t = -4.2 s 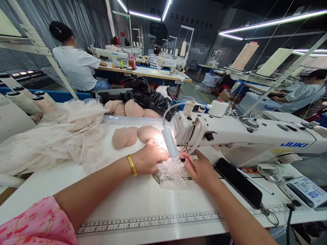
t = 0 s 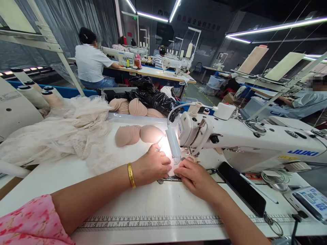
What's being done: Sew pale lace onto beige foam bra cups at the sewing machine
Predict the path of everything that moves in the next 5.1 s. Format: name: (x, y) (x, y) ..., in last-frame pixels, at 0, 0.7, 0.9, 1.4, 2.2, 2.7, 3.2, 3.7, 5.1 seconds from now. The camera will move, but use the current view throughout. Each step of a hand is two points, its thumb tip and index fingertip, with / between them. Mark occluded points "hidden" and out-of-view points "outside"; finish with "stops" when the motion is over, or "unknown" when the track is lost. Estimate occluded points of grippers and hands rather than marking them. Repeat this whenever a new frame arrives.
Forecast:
lace-covered beige bra cup: (169, 158) (164, 145) (165, 143) (162, 142) stops
pale lace piece: (102, 157) (102, 157) (102, 157) (102, 157) (142, 197) (144, 195) (151, 200) (149, 181) (158, 172)
beige foam bra cup: hidden hidden hidden hidden hidden (126, 137) (143, 187) (144, 180) (161, 169)
left hand: (167, 171)/(164, 172) (168, 160)/(163, 164) (168, 160)/(166, 161) (129, 209)/(131, 185) (138, 173)/(129, 175) (119, 135)/(124, 134) (137, 170)/(134, 167) (147, 174)/(146, 171) (159, 168)/(155, 172)
right hand: (182, 172)/(176, 175) (182, 166)/(174, 161) (182, 164)/(175, 160) (176, 174)/(171, 174) (156, 177)/(158, 179) (154, 175)/(156, 180) (157, 170)/(157, 172) (170, 180)/(160, 179) (175, 170)/(169, 176)

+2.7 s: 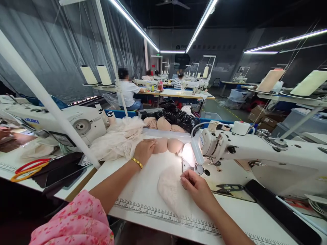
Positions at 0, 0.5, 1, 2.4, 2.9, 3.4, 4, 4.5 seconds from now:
pale lace piece: (175, 191) (182, 195) (181, 175) (185, 175) (189, 175) (190, 175) (193, 173) (193, 174)
beige foam bra cup: (158, 146) (174, 184) (177, 176) (187, 175) (191, 174) (191, 174) (194, 173) (194, 173)
left hand: (154, 144)/(157, 143) (170, 170)/(167, 168) (178, 173)/(176, 171) (186, 172)/(182, 176) (187, 174)/(185, 177) (187, 174)/(191, 177) (191, 169)/(195, 171) (192, 168)/(196, 170)
right hand: (182, 178)/(183, 183) (185, 172)/(184, 176) (197, 178)/(189, 175) (200, 177)/(194, 182) (203, 179)/(194, 180) (201, 181)/(193, 182) (202, 176)/(196, 172) (204, 175)/(198, 175)

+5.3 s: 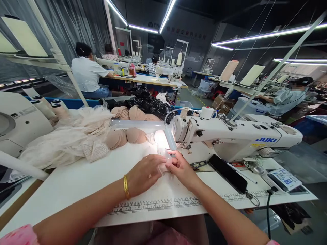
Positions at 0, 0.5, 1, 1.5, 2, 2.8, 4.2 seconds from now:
pale lace piece: (163, 162) (154, 176) (157, 186) (160, 185) (164, 187) (171, 181) (171, 170)
beige foam bra cup: (165, 163) (157, 175) (158, 188) (161, 185) (164, 188) (168, 163) (168, 158)
left hand: (157, 169)/(164, 160) (149, 183)/(159, 184) (149, 167)/(155, 171) (150, 167)/(154, 171) (166, 216)/(171, 205) (159, 173)/(163, 179) (159, 163)/(161, 167)
right hand: (166, 163)/(165, 154) (165, 182)/(164, 173) (164, 190)/(168, 172) (169, 186)/(173, 170) (173, 191)/(173, 167) (180, 158)/(172, 161) (178, 165)/(171, 170)

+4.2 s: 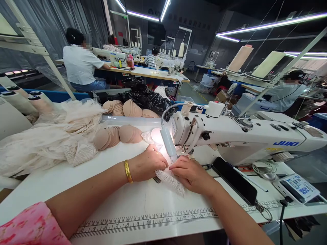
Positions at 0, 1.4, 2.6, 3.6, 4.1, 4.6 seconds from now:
pale lace piece: (169, 177) (171, 165) (167, 166) (169, 164) stops
beige foam bra cup: (166, 162) (169, 162) (169, 167) (171, 165) stops
left hand: (155, 168)/(157, 173) (164, 159)/(162, 165) (155, 166)/(160, 168) (156, 160)/(160, 166) stops
right hand: (177, 171)/(169, 176) (184, 159)/(178, 158) (183, 163)/(172, 161) (179, 162)/(171, 154) (182, 156)/(179, 157) (182, 156)/(179, 157)

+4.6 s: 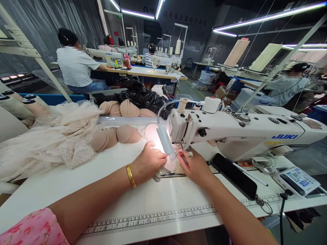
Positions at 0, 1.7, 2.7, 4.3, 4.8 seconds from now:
pale lace piece: (169, 162) (154, 163) (157, 142) hidden hidden
beige foam bra cup: (170, 163) (158, 152) (158, 139) hidden hidden
pale lace piece: hidden hidden hidden (63, 164) (72, 150)
left hand: (155, 160)/(159, 165) (157, 177)/(150, 172) (163, 157)/(161, 161) (59, 183)/(72, 176) (51, 136)/(56, 136)
right hand: (180, 154)/(178, 155) (177, 166)/(170, 162) (177, 162)/(171, 160) outside outside/(154, 241)

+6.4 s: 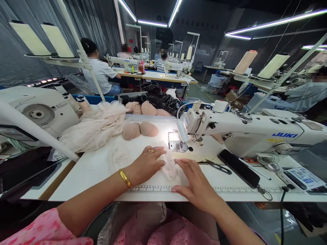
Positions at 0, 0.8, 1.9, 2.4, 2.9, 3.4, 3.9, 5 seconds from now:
pale lace piece: (169, 167) (168, 170) (163, 172) (166, 165) (171, 157) (175, 156) (176, 156) (178, 155)
beige foam bra cup: hidden hidden (161, 160) (163, 160) (172, 153) (177, 153) (178, 154) (180, 152)
left hand: (158, 164)/(163, 164) (173, 156)/(165, 155) (155, 149)/(152, 150) (170, 157)/(166, 152) (164, 155)/(166, 160) (172, 152)/(171, 157) (175, 153)/(177, 154) (178, 149)/(179, 151)
right hand: (174, 181)/(175, 161) (175, 160)/(175, 160) (178, 151)/(175, 157) (178, 152)/(178, 155) (179, 153)/(176, 157) (186, 154)/(179, 156) (188, 154)/(180, 156) (190, 153)/(181, 150)

